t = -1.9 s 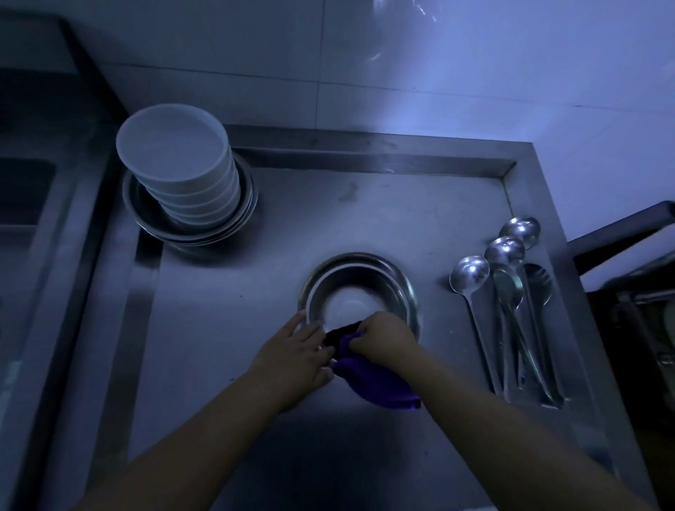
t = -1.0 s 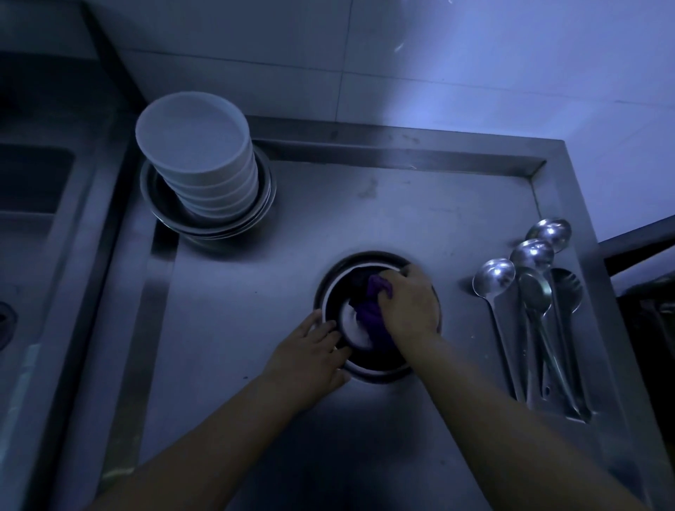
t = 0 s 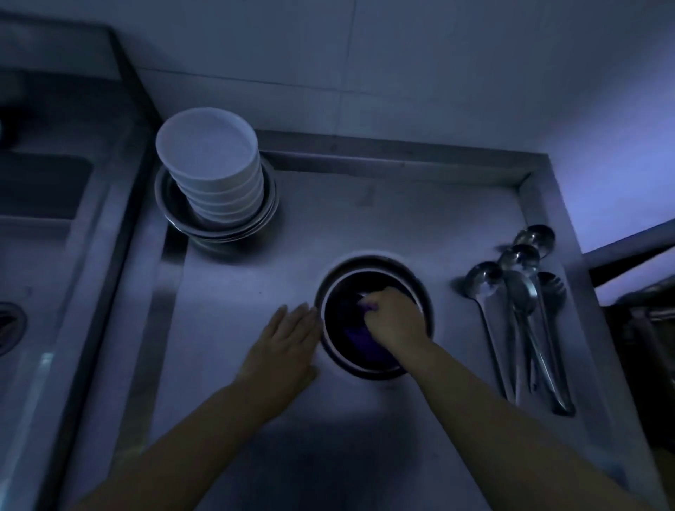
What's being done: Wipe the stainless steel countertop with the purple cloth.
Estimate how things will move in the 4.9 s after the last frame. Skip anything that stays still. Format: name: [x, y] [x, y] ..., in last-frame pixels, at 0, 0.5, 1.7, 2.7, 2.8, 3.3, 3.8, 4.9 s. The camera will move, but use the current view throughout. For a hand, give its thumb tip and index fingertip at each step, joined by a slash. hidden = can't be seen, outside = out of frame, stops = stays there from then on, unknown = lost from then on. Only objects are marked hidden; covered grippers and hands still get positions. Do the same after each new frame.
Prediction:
purple cloth with black edging: [364, 332] [327, 286] [439, 423] [217, 397] [209, 421] outside [449, 493] [529, 472]
left hand: [302, 389]/[307, 337] [224, 339]/[214, 305] [165, 373]/[171, 338] outside/[4, 461] outside outside/[71, 502] outside [518, 398]/[501, 353]
right hand: [372, 311]/[354, 304] [329, 267]/[318, 249] [404, 457]/[407, 401] [139, 463]/[134, 397] [129, 502]/[122, 433] outside outside [553, 393]/[576, 369]

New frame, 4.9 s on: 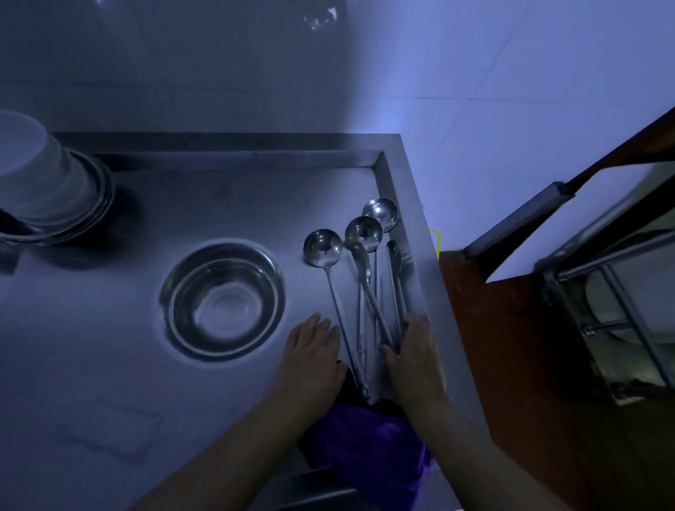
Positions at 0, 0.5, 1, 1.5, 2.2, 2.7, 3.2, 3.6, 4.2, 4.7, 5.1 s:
purple cloth with black edging: [369, 448] [369, 448] [369, 448] [369, 448] [369, 448] [369, 448] [369, 448] [369, 423] [297, 387] [299, 231] [178, 188]
bunch of steel ladles: [353, 279] [353, 279] [362, 263] [363, 262] [114, 343] [34, 360] [40, 362] [30, 354] stops
steel serving tongs: [386, 297] [420, 282] [432, 256] [435, 255] [232, 312] [113, 369] [99, 366] stops
left hand: [345, 355]/[335, 317] [353, 330]/[352, 296] [388, 297]/[370, 298] [369, 297]/[369, 296] [82, 418]/[75, 435] outside outside [118, 410]/[111, 371] [153, 385]/[155, 348] [181, 317]/[171, 272] [178, 316]/[169, 272]
right hand: [382, 347]/[402, 322] [424, 316]/[427, 292] [448, 290]/[451, 269] [459, 296]/[454, 273] [241, 381]/[245, 337] [98, 425]/[121, 372] [151, 441]/[155, 393] [306, 474]/[302, 422] [241, 429]/[234, 388] [247, 236]/[251, 213] [124, 214]/[121, 194]

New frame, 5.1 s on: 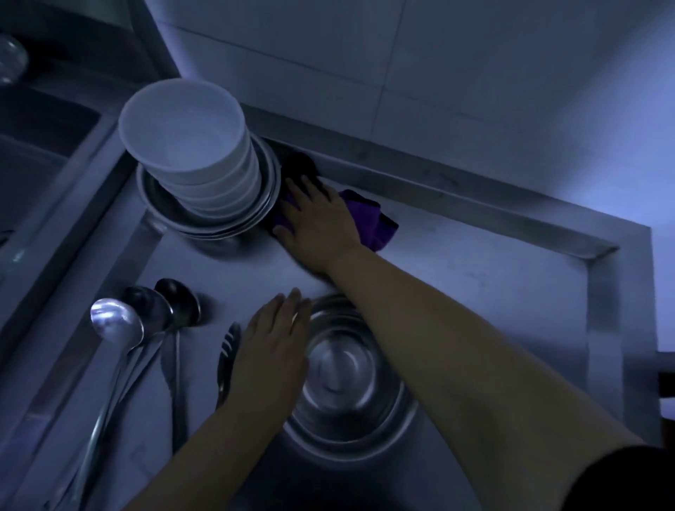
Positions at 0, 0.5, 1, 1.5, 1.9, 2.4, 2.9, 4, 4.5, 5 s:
purple cloth with black edging: [340, 211] [503, 249] [489, 322] outside [554, 284] [567, 400] [581, 282] outside [445, 446] outside
left hand: [292, 373]/[299, 315] [398, 340]/[407, 292] [394, 380]/[410, 327] [424, 435]/[442, 370] [430, 390]/[462, 332] [451, 373]/[466, 330] [459, 373]/[466, 331] outside outside outside
right hand: [277, 227]/[280, 199] [470, 255]/[467, 227] [448, 329]/[450, 294] outside/[489, 482] [517, 295]/[516, 263] [546, 426]/[551, 374] [564, 309]/[561, 269] outside [392, 491]/[400, 432] outside

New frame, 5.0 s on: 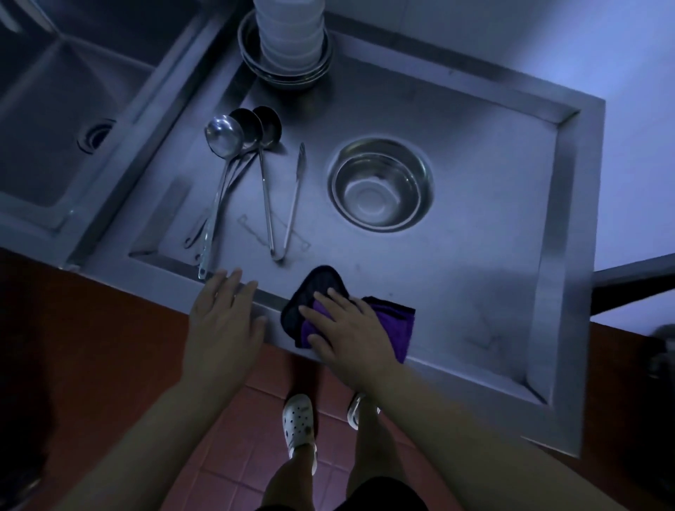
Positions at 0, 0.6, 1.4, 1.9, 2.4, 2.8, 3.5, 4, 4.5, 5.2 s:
purple cloth with black edging: [348, 319] [530, 422] [259, 305] [419, 317] [371, 272] [360, 264] [360, 263] [345, 243] [298, 126] [225, 240]
bunch of steel ladles: [228, 172] [228, 172] [228, 172] [228, 172] [229, 176] [239, 173] [239, 172] [247, 174] [147, 138] [162, 143]
steel serving tongs: [280, 202] [280, 202] [280, 202] [280, 202] [280, 202] [280, 202] [280, 202] [264, 202] [169, 182] [175, 190]
left hand: [254, 322]/[246, 288] [260, 353]/[255, 316] [175, 366]/[175, 323] [293, 249]/[271, 216] [229, 208]/[203, 205] [276, 202]/[219, 184] [279, 204]/[214, 177] [218, 192]/[220, 191] [111, 166]/[106, 167] [115, 175]/[127, 180]
right hand: [310, 333]/[302, 307] [488, 393]/[492, 386] [216, 319]/[221, 284] [380, 317]/[382, 281] [337, 291]/[329, 261] [324, 289]/[319, 259] [316, 291]/[315, 259] [303, 264]/[306, 240] [257, 131]/[268, 107] [187, 259]/[183, 256]

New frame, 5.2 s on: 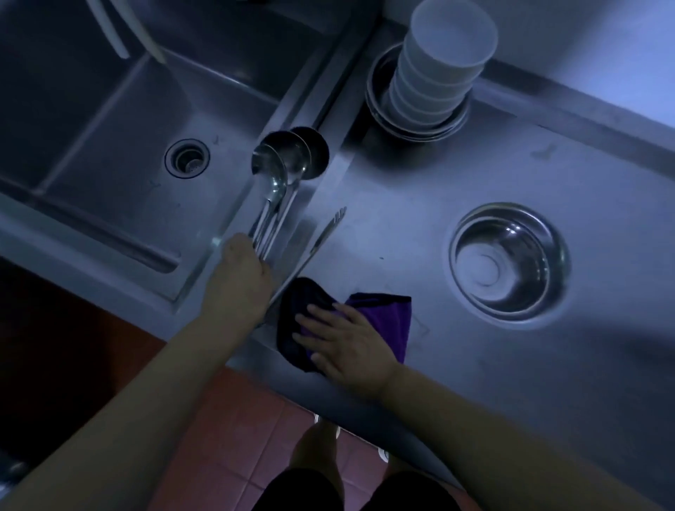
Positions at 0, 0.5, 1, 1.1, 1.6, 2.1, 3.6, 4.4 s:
purple cloth with black edging: [346, 327] [489, 369] [484, 384] [486, 388] [509, 403] [515, 411] outside outside
bunch of steel ladles: [276, 200] [359, 224] [357, 225] [356, 224] [353, 230] stops
steel serving tongs: [295, 263] [371, 278] [366, 279] [367, 280] [363, 286] stops
left hand: [246, 257]/[254, 258] [336, 265]/[332, 257] [335, 282]/[332, 271] [340, 281]/[333, 270] [496, 351]/[513, 333] [554, 414]/[553, 397] outside outside
right hand: [312, 352]/[299, 337] [450, 383]/[440, 352] [557, 410]/[573, 396] [551, 407]/[571, 404] [560, 419]/[562, 416] [574, 416]/[578, 397] outside outside

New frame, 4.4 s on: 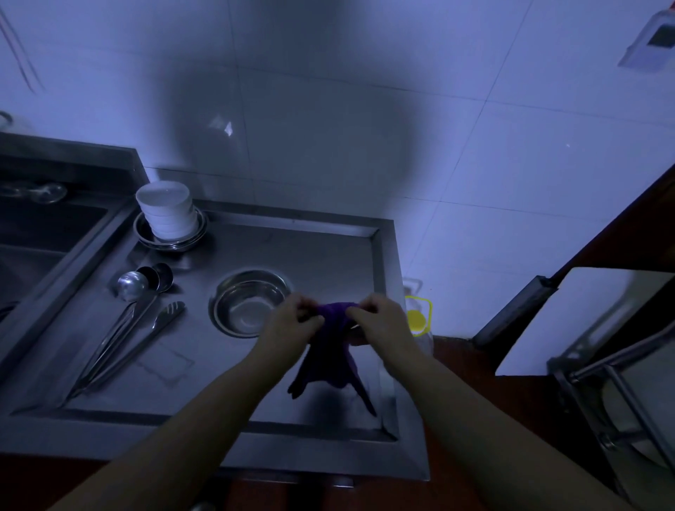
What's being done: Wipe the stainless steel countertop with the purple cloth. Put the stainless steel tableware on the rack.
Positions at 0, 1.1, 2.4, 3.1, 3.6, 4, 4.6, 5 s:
purple cloth with black edging: [330, 353] [363, 406] [285, 361] [285, 361] hidden hidden hidden hidden
bunch of steel ladles: [129, 313] [129, 313] [131, 308] [137, 304] [125, 313] outside hidden hidden
steel serving tongs: [132, 346] [132, 346] [130, 346] [178, 340] [182, 331] [84, 337] outside hidden
left hand: [323, 318]/[321, 308] [322, 425]/[336, 419] [83, 342]/[72, 348] [87, 332]/[90, 332] [78, 338]/[80, 335] unknown
right hand: [349, 315]/[356, 317] [400, 435]/[395, 423] [113, 333]/[115, 347] [163, 336]/[165, 343] [170, 330]/[177, 336] [69, 340]/[73, 340] unknown

